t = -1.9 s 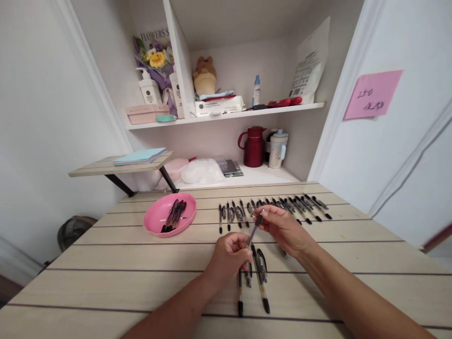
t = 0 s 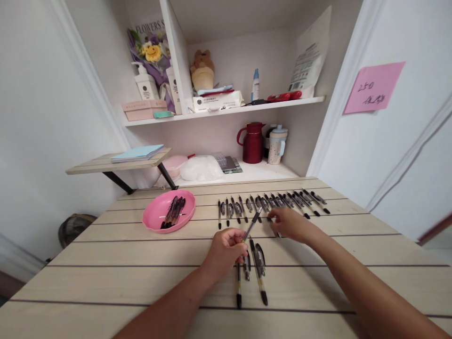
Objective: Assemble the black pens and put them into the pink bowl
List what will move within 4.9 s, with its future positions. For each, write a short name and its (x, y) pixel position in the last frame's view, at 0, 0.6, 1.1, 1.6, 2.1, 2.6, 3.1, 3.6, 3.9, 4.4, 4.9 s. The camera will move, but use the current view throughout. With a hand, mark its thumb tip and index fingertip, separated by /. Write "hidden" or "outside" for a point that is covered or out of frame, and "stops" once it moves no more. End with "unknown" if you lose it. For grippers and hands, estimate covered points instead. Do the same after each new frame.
black pen: (246, 234) (247, 236) (245, 237) (232, 221) (163, 212) (165, 211) stops
black pen: (258, 272) (258, 272) (258, 272) (258, 272) (258, 272) (258, 272) (258, 272) (255, 246) (260, 245) (261, 246) (254, 240)
clear pen cap with black clip: (275, 229) (262, 208) (255, 214) (239, 204) (164, 205) hidden hidden hidden hidden hidden hidden
left hand: (250, 247)/(247, 238) (250, 248)/(248, 239) (246, 247)/(251, 243) (229, 230)/(231, 227) (165, 219)/(163, 220) (181, 209)/(183, 207) (266, 284)/(256, 274) (270, 277)/(264, 269) (265, 272)/(266, 268) (261, 272)/(264, 271) (252, 247)/(255, 246)
right hand: (274, 225)/(270, 221) (264, 205)/(264, 203) (255, 212)/(253, 211) (255, 212)/(248, 213) (253, 215)/(247, 220) (250, 227)/(255, 234) (254, 245)/(259, 241) (258, 246)/(261, 242) (262, 247)/(262, 243) (270, 234)/(269, 232) (255, 228)/(262, 234)

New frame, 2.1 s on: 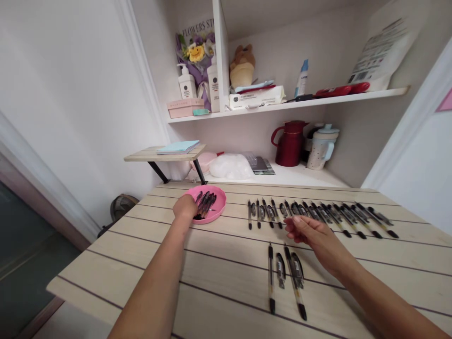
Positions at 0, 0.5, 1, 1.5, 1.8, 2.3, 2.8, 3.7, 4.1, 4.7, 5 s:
black pen: (295, 282) (295, 282) (295, 282) (293, 253) (299, 253) (301, 254) (293, 247) (286, 233) stops
left hand: (198, 209)/(195, 209) (214, 201)/(216, 200) (307, 295)/(294, 282) (311, 290)/(303, 279) (305, 283)/(305, 279) (300, 281)/(302, 281) (290, 252)/(294, 253) (286, 241)/(285, 235) (287, 240)/(286, 234) (286, 240)/(286, 233) (289, 242)/(289, 233)
right hand: (294, 219)/(285, 223) (288, 232)/(293, 240) (291, 252)/(296, 249) (296, 254)/(298, 250) (301, 255)/(300, 252) (312, 244)/(310, 242) (296, 234)/(303, 241) (312, 208)/(309, 209) (308, 211)/(305, 212) (308, 211)/(309, 215) (311, 212)/(310, 213)

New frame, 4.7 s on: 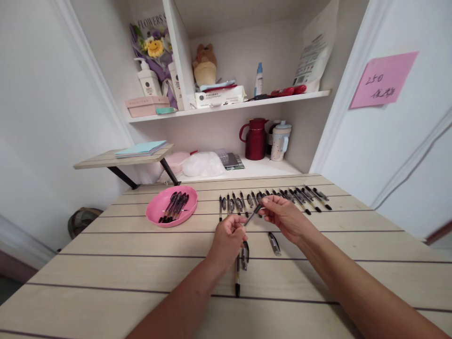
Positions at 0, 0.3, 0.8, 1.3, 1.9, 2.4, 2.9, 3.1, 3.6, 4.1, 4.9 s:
black pen: (248, 221) (249, 223) (250, 222) (250, 224) (250, 225) (249, 223) (247, 217) (242, 217) (235, 220) (235, 217) (231, 218)
clear pen cap with black clip: (274, 243) (274, 243) (274, 243) (274, 243) (274, 243) (274, 243) (274, 243) (274, 243) (263, 200) (254, 184) (241, 200)
left hand: (246, 229)/(247, 222) (248, 231)/(249, 222) (249, 230)/(249, 223) (250, 232)/(250, 223) (249, 231)/(249, 224) (248, 231)/(249, 224) (248, 224)/(246, 217) (243, 223)/(240, 217) (237, 225)/(237, 220) (235, 225)/(235, 220) (232, 223)/(232, 219)
right hand: (262, 200)/(264, 203) (264, 200)/(264, 201) (270, 195)/(261, 197) (264, 201)/(262, 201) (263, 202)/(262, 203) (264, 201)/(259, 202) (260, 196)/(257, 196) (255, 197)/(255, 201) (261, 200)/(259, 197) (254, 182)/(255, 177) (238, 198)/(239, 196)

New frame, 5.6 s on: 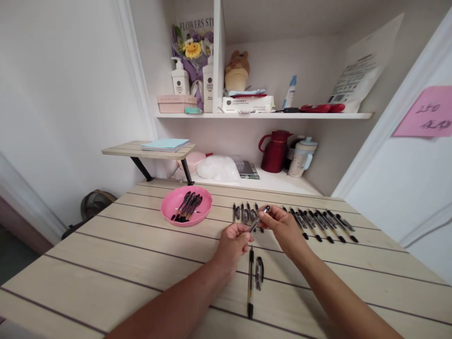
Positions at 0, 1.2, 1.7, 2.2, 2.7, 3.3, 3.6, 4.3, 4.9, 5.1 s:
black pen: (251, 230) (185, 201) stops
black pen: (251, 281) (251, 281) (251, 281) (252, 257) (252, 258) (246, 245) (247, 259) (248, 254) (257, 255) (257, 254)
clear pen cap with black clip: (262, 216) (188, 195) hidden hidden hidden hidden hidden hidden hidden hidden
left hand: (251, 236)/(249, 232) (187, 214)/(183, 213) (236, 247)/(238, 249) (270, 293)/(261, 293) (254, 279)/(253, 280) (243, 256)/(245, 256) (256, 245)/(249, 247) (255, 245)/(255, 242) (260, 257)/(257, 250) (260, 258)/(258, 251)
right hand: (259, 213)/(259, 213) (261, 211)/(259, 218) (256, 236)/(259, 242) (259, 253)/(263, 254) (267, 251)/(270, 253) (263, 243)/(266, 250) (258, 247)/(252, 241) (262, 245)/(257, 244) (284, 229)/(282, 220) (281, 231)/(279, 220)

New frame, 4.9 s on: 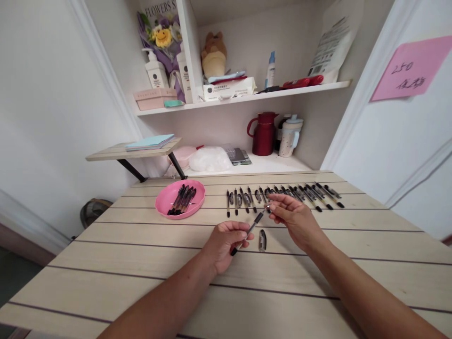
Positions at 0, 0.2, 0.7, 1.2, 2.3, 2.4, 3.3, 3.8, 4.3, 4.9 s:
black pen: (247, 234) (247, 233) (249, 231) (247, 231) (239, 221) stops
clear pen cap with black clip: (262, 240) (262, 240) (262, 240) (262, 240) (262, 240) (262, 240) (262, 240) (258, 208) (253, 199) (248, 209)
left hand: (250, 234)/(247, 229) (250, 235)/(249, 230) (251, 235)/(248, 229) (249, 235)/(246, 230) (244, 220)/(242, 218) (244, 220)/(242, 219) (243, 222)/(242, 220) (241, 222)/(241, 220) (244, 224)/(245, 222) (245, 227)/(244, 219)
right hand: (270, 206)/(269, 198) (268, 208)/(267, 198) (266, 211)/(264, 200) (268, 209)/(261, 206) (248, 201)/(246, 202) (249, 202)/(245, 201) (249, 203)/(250, 209) (255, 207)/(256, 205) (254, 196)/(256, 194) (244, 208)/(248, 216)

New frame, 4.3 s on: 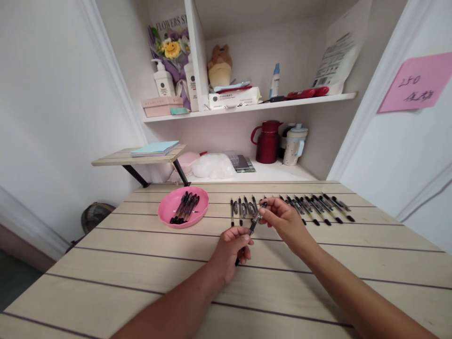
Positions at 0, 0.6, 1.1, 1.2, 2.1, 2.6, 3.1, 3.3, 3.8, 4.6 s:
black pen: (248, 238) (247, 237) (247, 236) (247, 236) (248, 234) (237, 228) (182, 202) (181, 202) (179, 205) (179, 205)
black pen: (232, 213) (232, 213) (232, 213) (232, 213) (232, 213) (232, 213) (232, 213) (232, 213) (232, 213) (223, 222)
clear pen cap with black clip: (261, 211) (255, 222) (253, 223) (254, 222) (255, 221) (242, 212) (184, 194) (184, 196) hidden hidden
left hand: (251, 237)/(251, 235) (252, 240)/(250, 231) (251, 240)/(248, 228) (251, 240)/(248, 227) (251, 238)/(252, 236) (241, 229)/(242, 223) (179, 205)/(181, 202) (181, 207)/(182, 206) (226, 217)/(226, 211) (227, 226)/(228, 222)
right hand: (261, 208)/(262, 205) (250, 220)/(254, 228) (249, 221)/(256, 232) (249, 221)/(256, 233) (253, 219)/(257, 229) (252, 223)/(254, 232) (244, 236)/(247, 244) (243, 237)/(247, 245) (244, 237)/(246, 244) (246, 233)/(246, 239)

